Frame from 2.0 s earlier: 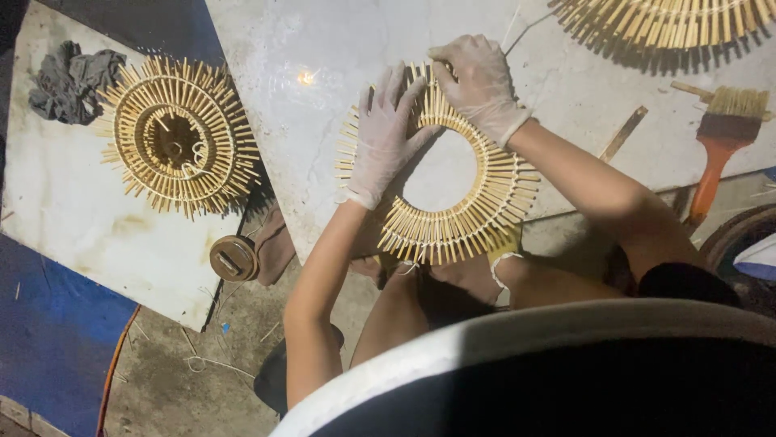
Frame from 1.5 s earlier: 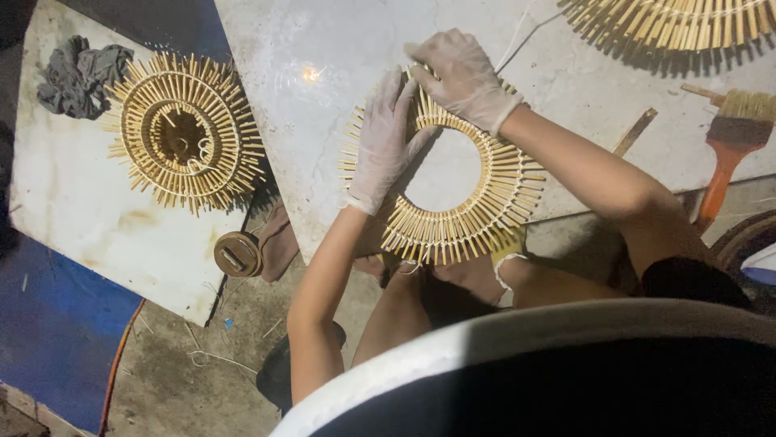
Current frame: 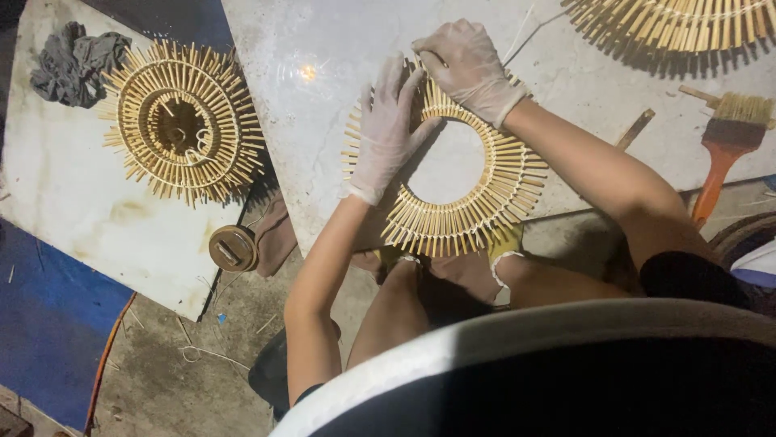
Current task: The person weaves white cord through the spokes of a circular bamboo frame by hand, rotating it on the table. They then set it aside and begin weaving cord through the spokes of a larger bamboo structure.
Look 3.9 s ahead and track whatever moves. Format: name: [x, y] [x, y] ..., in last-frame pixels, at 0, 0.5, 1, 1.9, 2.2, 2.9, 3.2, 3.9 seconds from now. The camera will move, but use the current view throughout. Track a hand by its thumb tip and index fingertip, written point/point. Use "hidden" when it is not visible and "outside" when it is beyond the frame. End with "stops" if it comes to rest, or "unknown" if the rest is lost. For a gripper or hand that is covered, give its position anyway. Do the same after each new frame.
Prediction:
left hand: [436, 121]/[415, 66] [445, 122]/[430, 68] [447, 124]/[439, 68] [455, 120]/[446, 70] [430, 137]/[406, 95] [455, 160]/[446, 159] [444, 158]/[442, 128] [444, 133]/[441, 88]
right hand: [423, 55]/[416, 45] [441, 60]/[436, 45] [459, 62]/[458, 44] [475, 59]/[474, 49] [479, 49]/[476, 35] [474, 36]/[479, 36] [505, 54]/[502, 47] [468, 76]/[463, 63]

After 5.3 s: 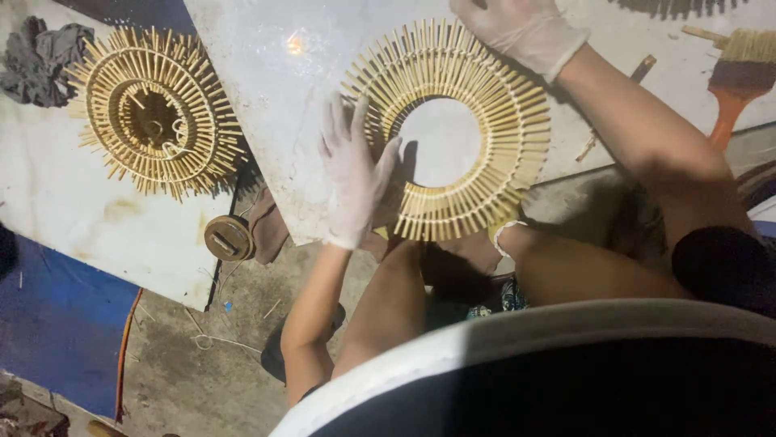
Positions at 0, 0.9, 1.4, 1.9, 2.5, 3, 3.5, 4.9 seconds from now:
round bamboo sunburst frame with even spokes: [440, 138] [449, 134] [452, 134] [456, 132] [450, 129] [445, 131] [449, 127] [446, 118]
left hand: [399, 138]/[360, 95] [431, 99]/[392, 46] [422, 98]/[389, 57] [424, 97]/[392, 56] [438, 87]/[419, 32] [437, 92]/[423, 33] [442, 89]/[427, 34] [440, 80]/[418, 26]
right hand: [454, 10]/[472, 16] [410, 28]/[409, 5] [398, 39]/[392, 29] [390, 39]/[383, 32] [437, 13]/[428, 4] [446, 5]/outside [447, 12]/[438, 6] outside

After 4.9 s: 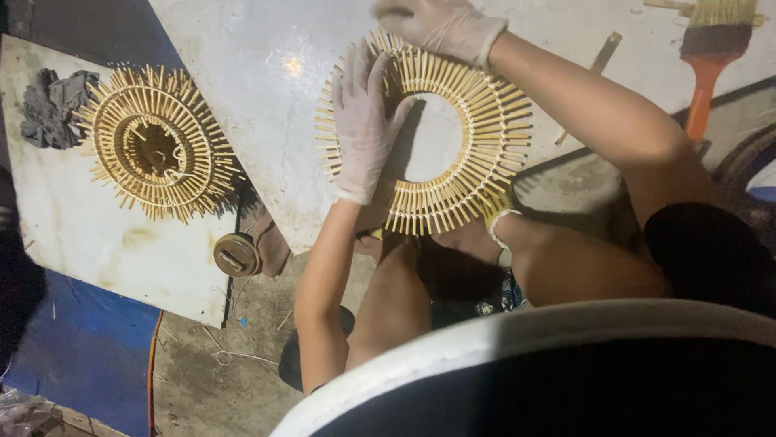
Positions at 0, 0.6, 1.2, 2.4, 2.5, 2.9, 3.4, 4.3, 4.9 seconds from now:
round bamboo sunburst frame with even spokes: [422, 135] [414, 123] [325, 169] [327, 182] [322, 183] [325, 182] [326, 163] outside outside
stack of round bamboo frames: hidden hidden hidden hidden hidden [577, 11] [577, 11] [577, 11] outside
left hand: [411, 100]/[381, 54] [408, 176]/[411, 141] [222, 218]/[216, 199] [284, 191]/[262, 169] [284, 193]/[260, 173] [264, 202]/[241, 182] [279, 194]/[263, 183] [326, 116]/[296, 60] outside
right hand: [391, 22]/[394, 25] outside [433, 226]/[432, 228] [363, 229]/[361, 216] [360, 234]/[359, 220] [339, 133]/[345, 125] [335, 110]/[334, 104] outside outside

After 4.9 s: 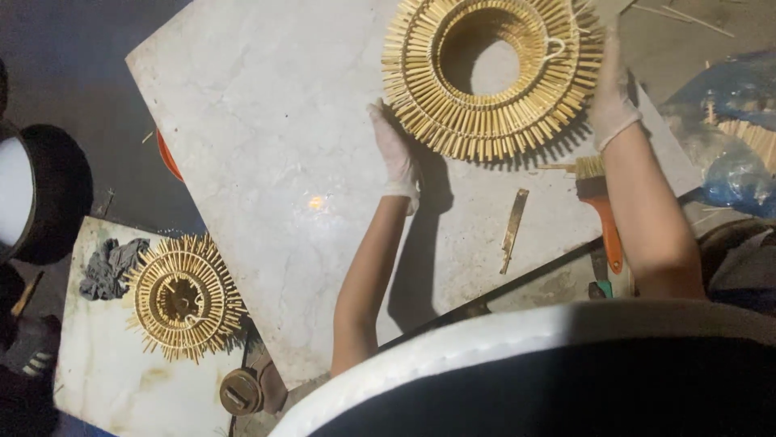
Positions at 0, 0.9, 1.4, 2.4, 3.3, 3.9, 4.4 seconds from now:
round bamboo sunburst frame with even spokes: [491, 51] [276, 37] [261, 51] hidden hidden hidden hidden
stack of round bamboo frames: [491, 70] [279, 58] [260, 63] hidden hidden hidden hidden
bamboo sunburst frame with uneven spokes: [181, 299] [181, 299] [181, 299] [166, 293] [319, 279] [301, 300] outside
left hand: [368, 110]/[381, 96] [266, 141]/[267, 128] [226, 91]/[231, 81] [244, 251]/[223, 244] [373, 270]/[373, 251] [257, 294]/[260, 279] [245, 292]/[252, 268]
right hand: [614, 26]/[574, 17] [372, 25]/[381, 7] outside [413, 242]/[409, 243] [483, 219]/[481, 203] [347, 275]/[341, 263] [293, 276]/[282, 251]

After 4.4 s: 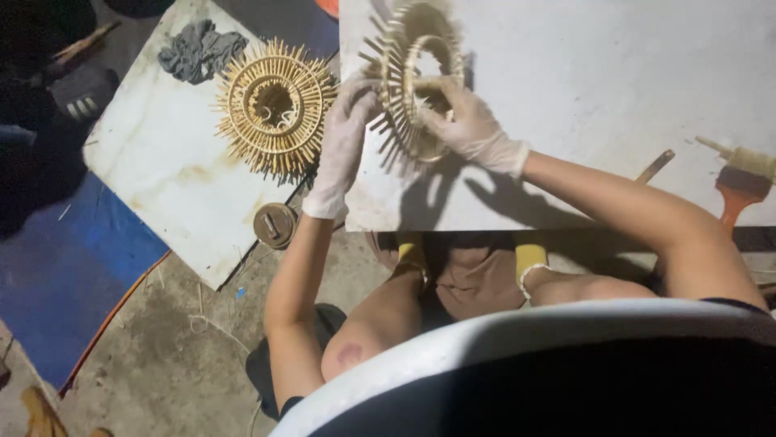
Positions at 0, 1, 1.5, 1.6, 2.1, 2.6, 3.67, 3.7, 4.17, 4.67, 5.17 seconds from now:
bamboo sunburst frame with uneven spokes: [416, 85] [351, 169] [400, 176] [410, 173] [412, 161] [430, 162] [443, 157] [442, 157] [440, 164] [523, 162] [579, 165]
left hand: [373, 99]/[382, 83] [389, 166]/[393, 155] [369, 164]/[396, 167] [371, 162]/[393, 167] [375, 150]/[395, 140] [393, 153]/[401, 148] [406, 160]/[402, 152] [406, 160]/[402, 152] [409, 153]/[412, 134] [440, 154]/[445, 129] [450, 163]/[455, 144]
right hand: [421, 108]/[421, 80] [410, 229]/[396, 165] [406, 173]/[410, 166] [397, 176]/[405, 163] [412, 159]/[413, 147] [411, 162]/[423, 149] [425, 164]/[422, 142] [427, 163]/[423, 141] [452, 170]/[445, 147] [463, 94]/[465, 88] [462, 141]/[468, 134]

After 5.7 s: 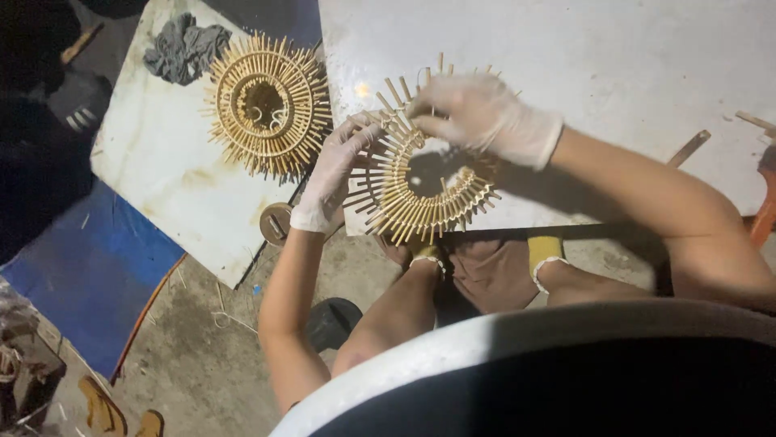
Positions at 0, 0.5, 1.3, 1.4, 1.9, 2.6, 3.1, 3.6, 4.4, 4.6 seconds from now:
bamboo sunburst frame with uneven spokes: [434, 155] [446, 139] [450, 136] [453, 134] [454, 127] [453, 132] [446, 126] stops
left hand: [378, 127]/[384, 124] [371, 127]/[385, 122] [389, 127]/[396, 111] [391, 130]/[397, 114] [370, 127]/[394, 114] [370, 128]/[391, 130] [379, 132]/[393, 123] [382, 128]/[387, 113] [389, 132]/[390, 114] [396, 134]/[395, 117]
right hand: [417, 116]/[419, 110] [401, 133]/[409, 115] [409, 126]/[418, 114] [414, 127]/[424, 117] [416, 128]/[423, 116] [424, 131]/[424, 118] [419, 128]/[418, 114] [408, 129]/[411, 107] [415, 127]/[423, 117] [420, 129]/[429, 121]

